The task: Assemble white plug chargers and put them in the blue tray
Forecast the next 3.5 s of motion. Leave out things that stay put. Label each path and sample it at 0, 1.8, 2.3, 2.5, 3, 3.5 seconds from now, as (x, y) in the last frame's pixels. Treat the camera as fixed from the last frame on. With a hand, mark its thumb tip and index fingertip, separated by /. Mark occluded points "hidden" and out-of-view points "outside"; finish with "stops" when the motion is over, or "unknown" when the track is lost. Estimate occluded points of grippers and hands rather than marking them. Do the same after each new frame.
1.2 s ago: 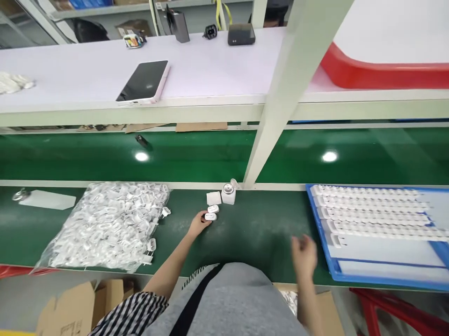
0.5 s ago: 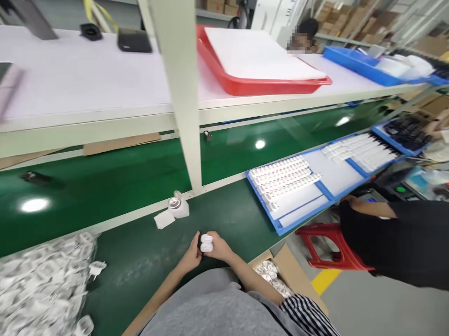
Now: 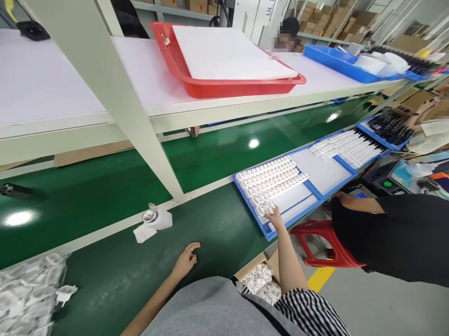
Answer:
white pronged plug cap: (66, 294) (66, 294) (66, 294) (67, 298) (115, 278) (51, 329)
left hand: (194, 256)/(201, 249) outside outside outside outside outside

